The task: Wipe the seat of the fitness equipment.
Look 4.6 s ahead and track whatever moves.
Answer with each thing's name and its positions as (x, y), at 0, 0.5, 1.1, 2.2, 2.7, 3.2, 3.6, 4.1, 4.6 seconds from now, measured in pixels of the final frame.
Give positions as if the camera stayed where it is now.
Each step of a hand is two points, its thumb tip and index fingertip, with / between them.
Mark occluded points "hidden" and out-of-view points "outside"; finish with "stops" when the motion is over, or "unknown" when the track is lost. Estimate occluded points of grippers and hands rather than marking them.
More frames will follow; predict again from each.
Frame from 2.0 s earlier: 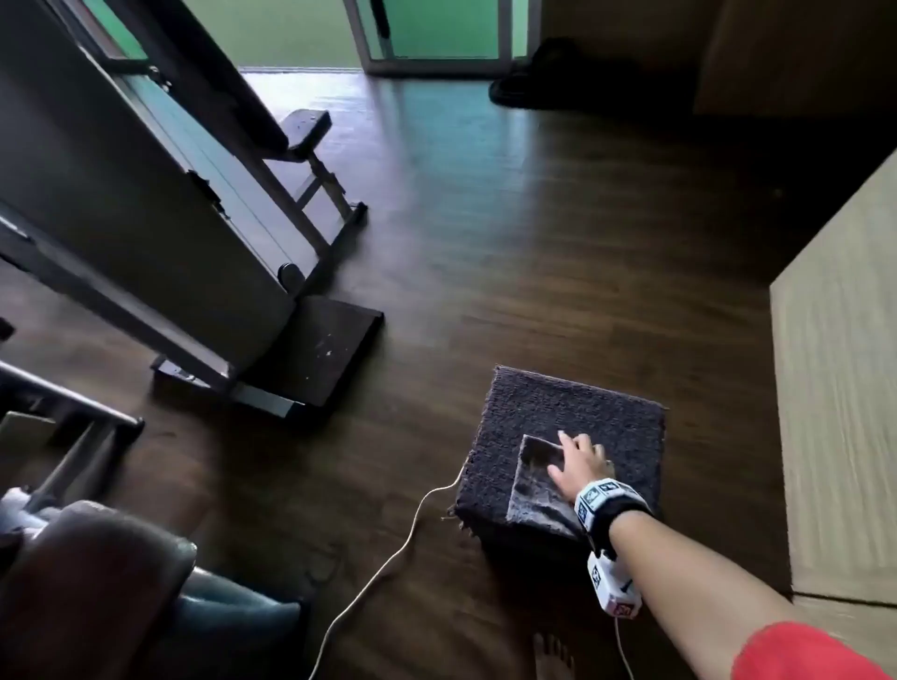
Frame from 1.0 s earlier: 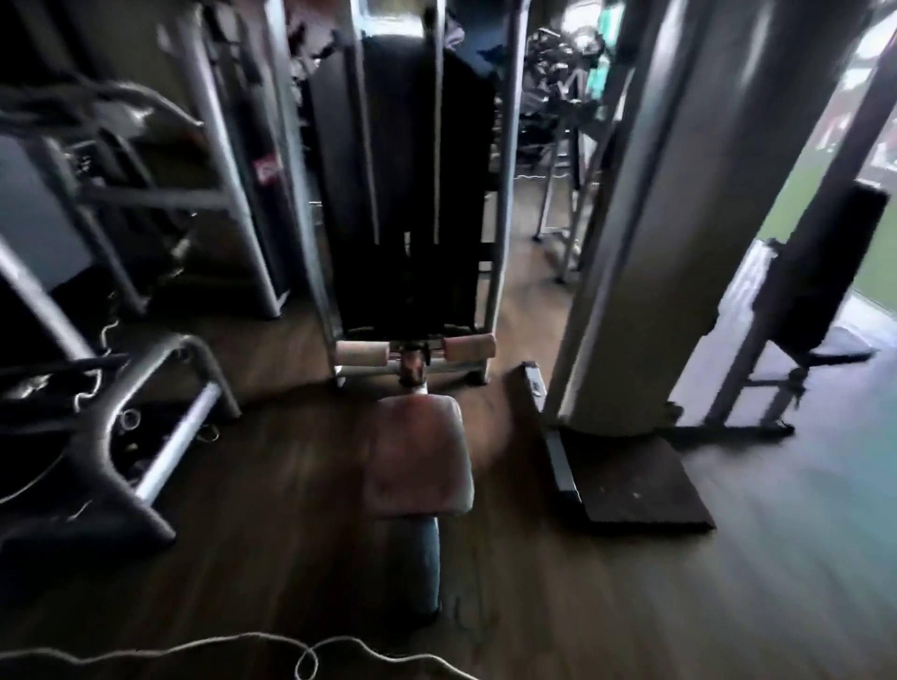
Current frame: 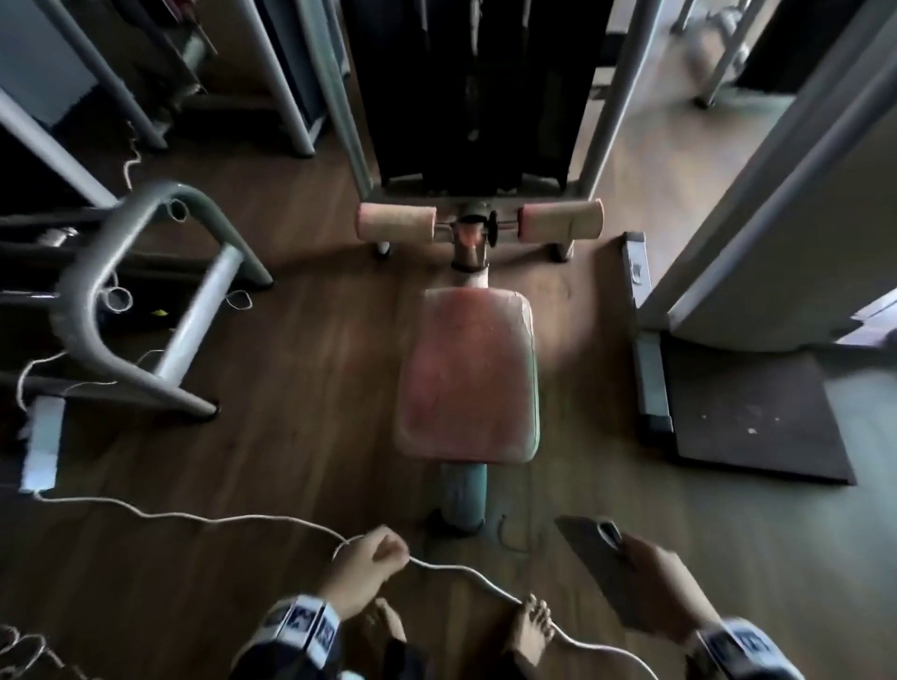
grey rag: hidden (497, 409) (492, 411) (502, 389) (471, 425) (461, 416) (465, 411) (469, 391) (464, 384)

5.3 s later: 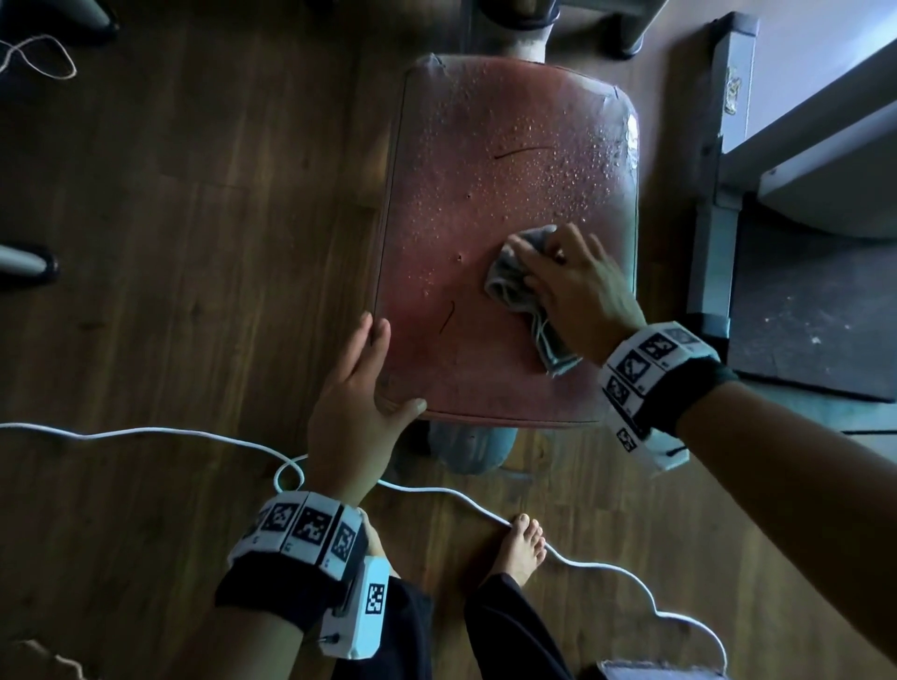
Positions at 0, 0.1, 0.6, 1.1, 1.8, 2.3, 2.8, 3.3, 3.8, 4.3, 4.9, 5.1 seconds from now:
grey rag: (521, 278) (517, 279) (574, 236) (461, 407) (442, 367) (425, 378) (442, 356) (441, 356) (438, 357) (413, 274) (561, 263) (527, 222)
left hand: (425, 401)/(387, 320) (425, 402)/(387, 322) (427, 402)/(388, 320) (409, 405)/(381, 322) (365, 384)/(376, 325) (364, 387)/(373, 325) (366, 385)/(374, 325) (366, 386)/(375, 324) (367, 387)/(375, 324) (356, 355)/(335, 319) (435, 318)/(368, 295) (406, 315)/(370, 301)
right hand: (528, 281)/(517, 240) (526, 282)/(516, 243) (556, 270)/(557, 216) (480, 407)/(461, 360) (450, 370)/(454, 320) (439, 384)/(434, 333) (458, 354)/(452, 308) (456, 355)/(452, 308) (454, 365)/(454, 312) (398, 307)/(382, 258) (545, 294)/(551, 241) (494, 252)/(510, 202)

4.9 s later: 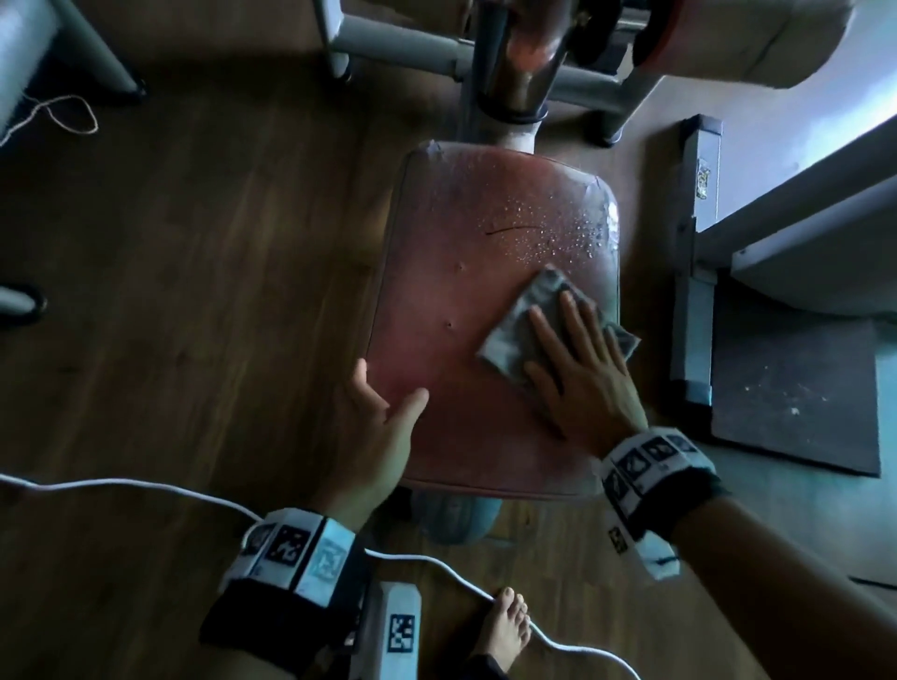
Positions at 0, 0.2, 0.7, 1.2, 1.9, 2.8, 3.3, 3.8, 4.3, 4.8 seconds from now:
grey rag: (547, 334) (515, 294) (579, 280) (557, 353) (575, 312) (539, 266) (550, 251) (528, 252) (511, 264) (515, 244)
left hand: (423, 384)/(358, 356) (394, 380)/(359, 362) (386, 377)/(356, 359) (442, 308)/(374, 296) (458, 328)/(365, 299) (460, 321)/(368, 299) (463, 322)/(370, 297) (468, 347)/(367, 297) stops
right hand: (531, 364)/(537, 313) (483, 321)/(500, 274) (566, 305)/(580, 261) (539, 397)/(530, 341) (563, 359)/(560, 305) (542, 292)/(544, 236) (555, 255)/(549, 213) (534, 265)/(522, 222) (525, 270)/(503, 232) (522, 247)/(507, 209)

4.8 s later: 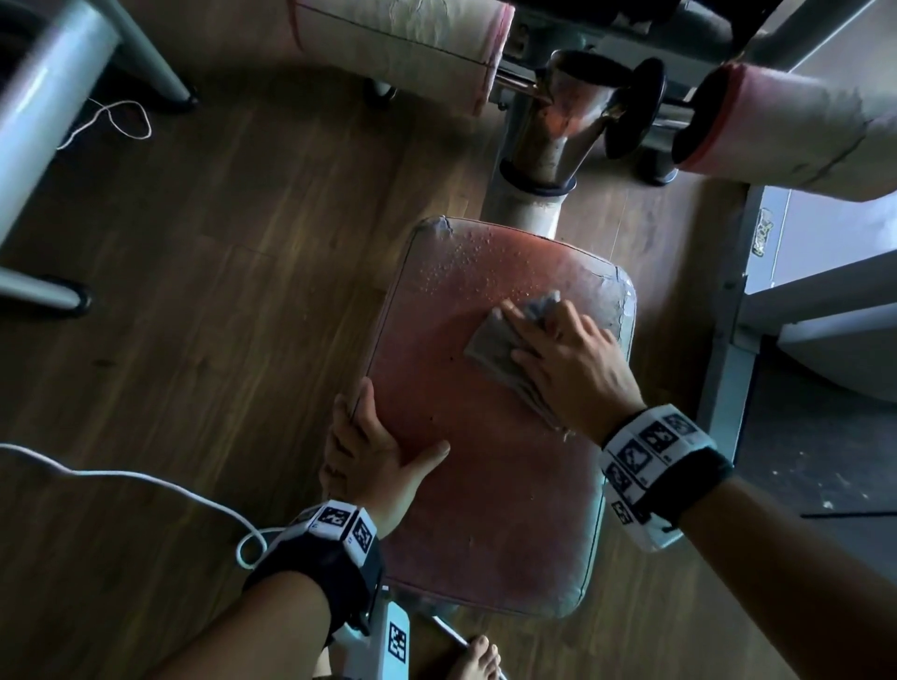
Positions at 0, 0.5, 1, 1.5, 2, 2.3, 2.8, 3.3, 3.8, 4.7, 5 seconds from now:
grey rag: (510, 345) (511, 339) (471, 372) (474, 369) (489, 372) (498, 373) (569, 306) (486, 266) (526, 276) (519, 356) (524, 255)
right hand: (517, 350)/(508, 305) (518, 351)/(512, 304) (480, 389)/(467, 342) (483, 382)/(481, 334) (498, 385)/(496, 336) (510, 384)/(509, 337) (527, 308)/(558, 259) (453, 304)/(455, 246) (475, 290)/(506, 237) (476, 399)/(477, 338) (498, 276)/(505, 226)

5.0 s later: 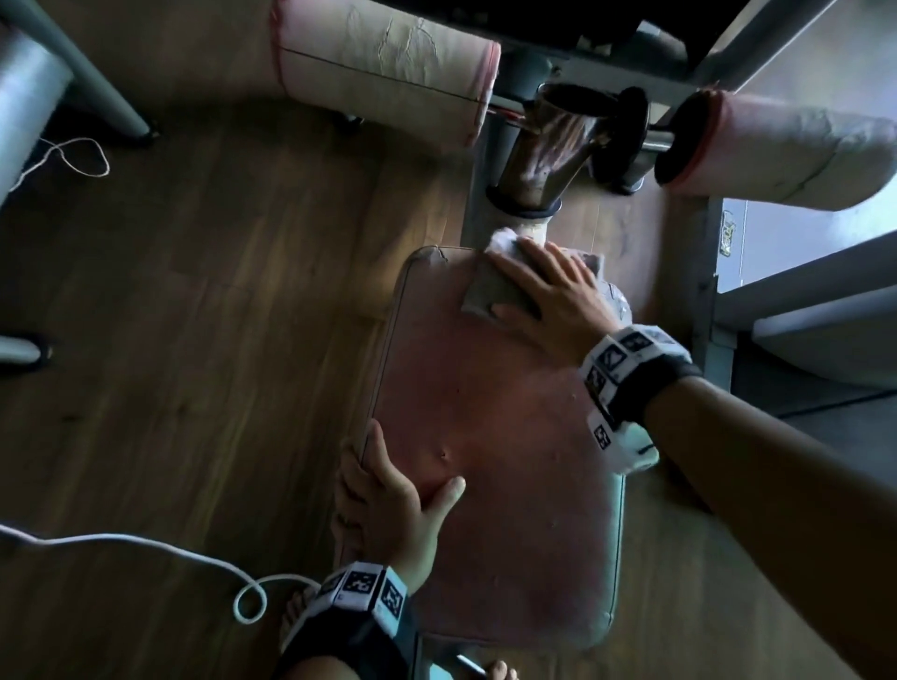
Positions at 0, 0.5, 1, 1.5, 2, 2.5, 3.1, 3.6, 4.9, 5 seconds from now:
grey rag: (521, 280) (546, 282) (550, 292) (494, 275) (511, 281) (442, 271) (487, 275) (434, 280) (613, 338) (611, 360)
right hand: (499, 304)/(499, 252) (539, 282)/(543, 249) (557, 292)/(555, 252) (494, 277)/(490, 237) (511, 280)/(508, 242) (431, 276)/(428, 237) (471, 272)/(478, 237) (393, 308)/(391, 268) (611, 344)/(632, 320) (606, 375)/(633, 346)

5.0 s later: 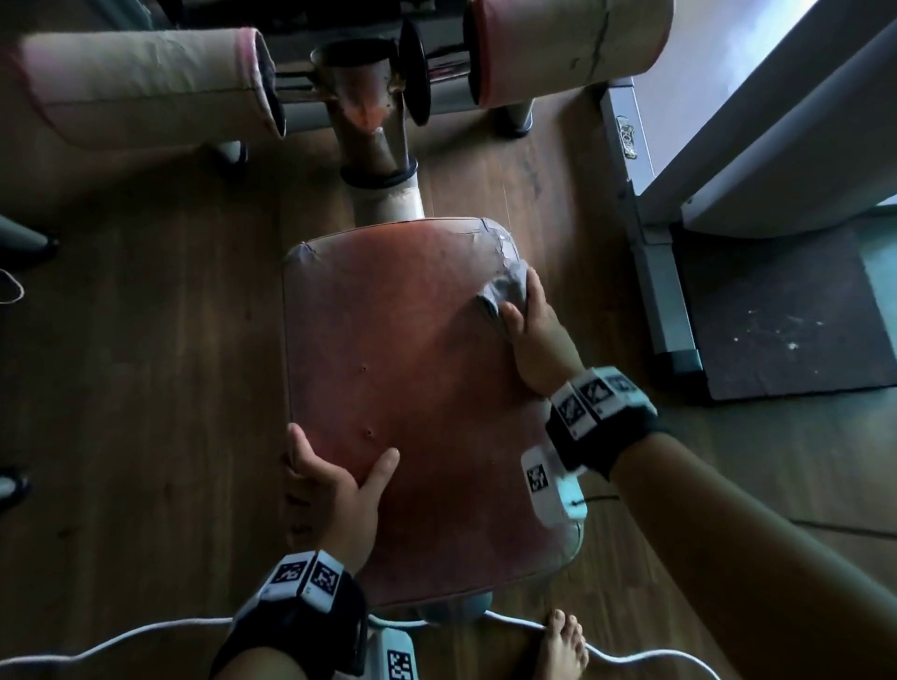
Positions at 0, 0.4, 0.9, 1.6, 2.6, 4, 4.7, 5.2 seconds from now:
grey rag: (506, 289) (497, 264) (509, 318) (527, 387) (519, 351) (551, 499) (543, 542) (531, 554)
left hand: (396, 443)/(288, 421) (392, 447)/(284, 426) (391, 445)/(285, 425) (388, 446)/(281, 428) (388, 443)/(283, 425) (378, 442)/(289, 424) (371, 483)/(292, 426) (336, 494)/(292, 392)
right hand: (503, 304)/(524, 268) (492, 272)/(523, 243) (504, 331)/(536, 291) (524, 403)/(550, 361) (517, 368)/(550, 327) (534, 533)/(578, 471) (513, 558)/(586, 539) (495, 568)/(574, 552)

